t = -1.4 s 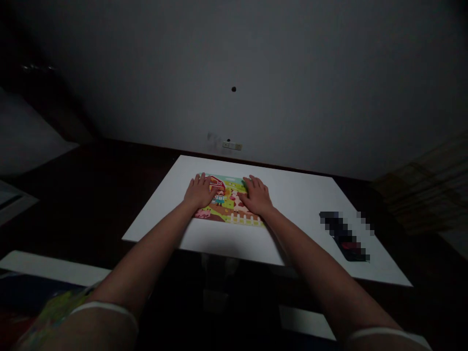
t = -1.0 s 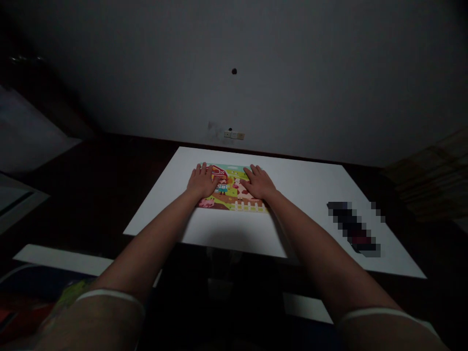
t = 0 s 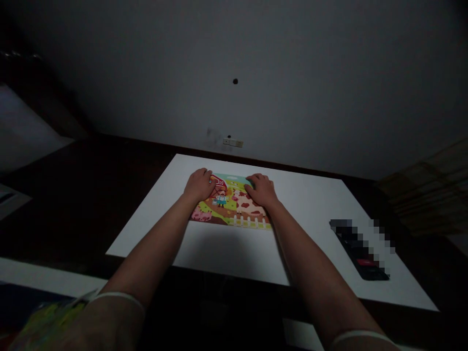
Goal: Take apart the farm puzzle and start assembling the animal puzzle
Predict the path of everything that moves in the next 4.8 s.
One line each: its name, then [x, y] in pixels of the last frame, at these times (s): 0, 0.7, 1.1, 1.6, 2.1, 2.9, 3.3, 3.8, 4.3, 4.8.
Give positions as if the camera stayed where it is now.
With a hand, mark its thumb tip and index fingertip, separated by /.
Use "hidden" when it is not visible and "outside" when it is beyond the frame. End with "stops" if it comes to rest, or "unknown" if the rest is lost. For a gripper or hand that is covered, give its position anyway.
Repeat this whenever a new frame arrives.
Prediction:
left hand: [215, 179]/[212, 174] [215, 181]/[213, 177] [215, 180]/[214, 177] [215, 180]/[214, 177] [214, 180]/[214, 179] [214, 180]/[214, 179] [214, 180]/[214, 179] [213, 180]/[214, 179] [213, 179]/[215, 179] [207, 175]/[204, 176]

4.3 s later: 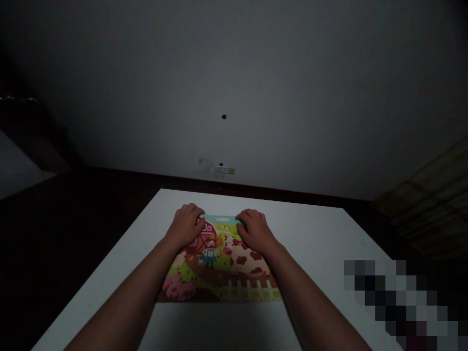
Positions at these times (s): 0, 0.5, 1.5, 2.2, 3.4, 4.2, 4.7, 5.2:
farm jigsaw puzzle: [220, 253] [220, 253] [221, 255] [223, 256] [230, 259] stops
stack of puzzle pieces: hidden hidden hidden [183, 216] [183, 228] [183, 234] [179, 239] [177, 250]
left hand: [202, 218]/[205, 216] [195, 212]/[192, 214] [185, 224]/[186, 215] [183, 222]/[190, 214] [180, 231]/[183, 230] [172, 254]/[186, 235] [173, 252]/[179, 243] [166, 276]/[179, 252]
right hand: [240, 224]/[235, 221] [241, 224]/[236, 221] [241, 224]/[237, 221] [241, 223]/[238, 220] [252, 214]/[248, 211] stops

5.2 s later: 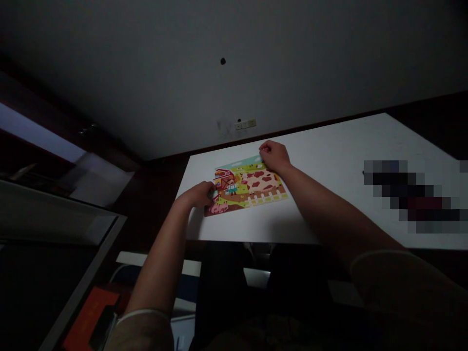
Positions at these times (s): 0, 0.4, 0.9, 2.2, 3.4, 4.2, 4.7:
stack of puzzle pieces: [213, 190] [213, 191] [212, 204] [227, 209] [218, 168] [215, 173] [222, 175]
left hand: [210, 204]/[215, 192] [213, 198]/[217, 194] [214, 215]/[216, 202] [230, 214]/[227, 206] [218, 176]/[220, 171] [216, 181]/[217, 176] [220, 187]/[221, 181]

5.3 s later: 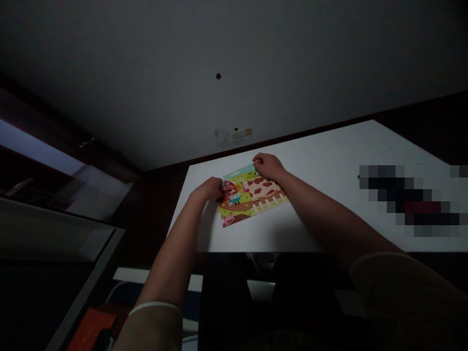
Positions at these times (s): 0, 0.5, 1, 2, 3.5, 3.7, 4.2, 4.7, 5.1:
stack of puzzle pieces: [222, 186] [219, 189] [215, 192] [224, 192] [220, 199] [216, 197] [211, 196] [227, 195] [231, 193]
left hand: [219, 198]/[221, 192] [218, 196]/[221, 189] [220, 199]/[216, 186] [225, 205]/[223, 195] [223, 206]/[222, 202] [222, 201]/[217, 204] [218, 193]/[212, 201] [232, 196]/[225, 197] [236, 200]/[229, 195]

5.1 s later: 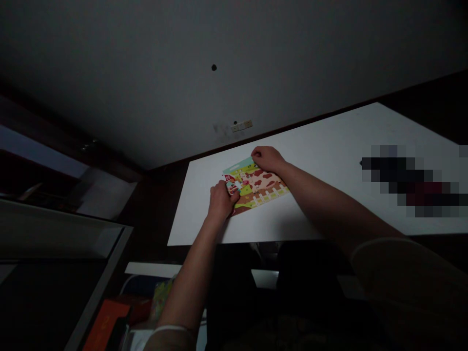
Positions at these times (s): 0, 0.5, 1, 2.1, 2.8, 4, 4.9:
stack of puzzle pieces: [231, 186] [229, 192] [231, 197] [232, 206] [238, 210] [238, 217] [228, 218]
left hand: [236, 193]/[230, 188] [232, 196]/[228, 193] [231, 197]/[228, 195] [232, 209]/[231, 203] [241, 211]/[237, 207] [237, 222]/[238, 218] [234, 217]/[227, 213]
right hand: [255, 158]/[251, 158] [255, 159]/[252, 158] [255, 159]/[252, 158] [255, 158]/[252, 157] [255, 158]/[251, 157] [251, 164]/[248, 162] [241, 175]/[245, 172]

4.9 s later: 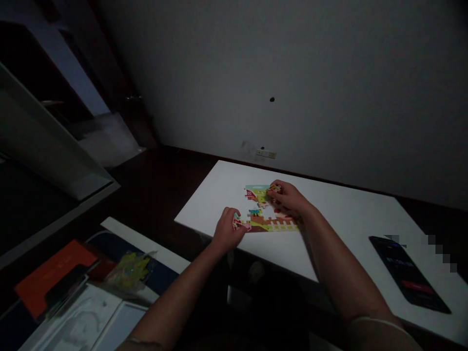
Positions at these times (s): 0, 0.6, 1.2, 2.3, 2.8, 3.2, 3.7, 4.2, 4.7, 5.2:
farm jigsaw puzzle: [268, 209] [269, 206] [275, 208] [264, 213] [265, 212] [269, 215] [279, 218] [287, 214] stops
stack of puzzle pieces: [238, 223] [234, 215] [229, 211] [223, 205] stops
brown and green puzzle pieces: hidden hidden hidden [256, 240] [283, 230] [286, 245] [297, 258] [291, 241] [293, 242] [289, 242]
teal and green puzzle piece: [254, 213] [254, 213] [254, 213] [256, 224] [254, 226] [257, 229] [262, 234] [271, 230] [268, 233] [265, 246]
left hand: [244, 226]/[240, 219] [236, 200]/[235, 203] [230, 195]/[229, 200] [237, 202]/[234, 202] [272, 267]/[275, 247] [274, 257]/[282, 251] [273, 257]/[282, 251] [277, 248]/[289, 247] [264, 254]/[278, 244] [258, 262]/[272, 260]
right hand: [267, 194]/[270, 193] [241, 215]/[234, 207] [265, 203]/[265, 193] [252, 247]/[247, 241] [284, 238]/[279, 224] [287, 254]/[279, 239] [298, 264]/[287, 248] [294, 247]/[284, 239] stops

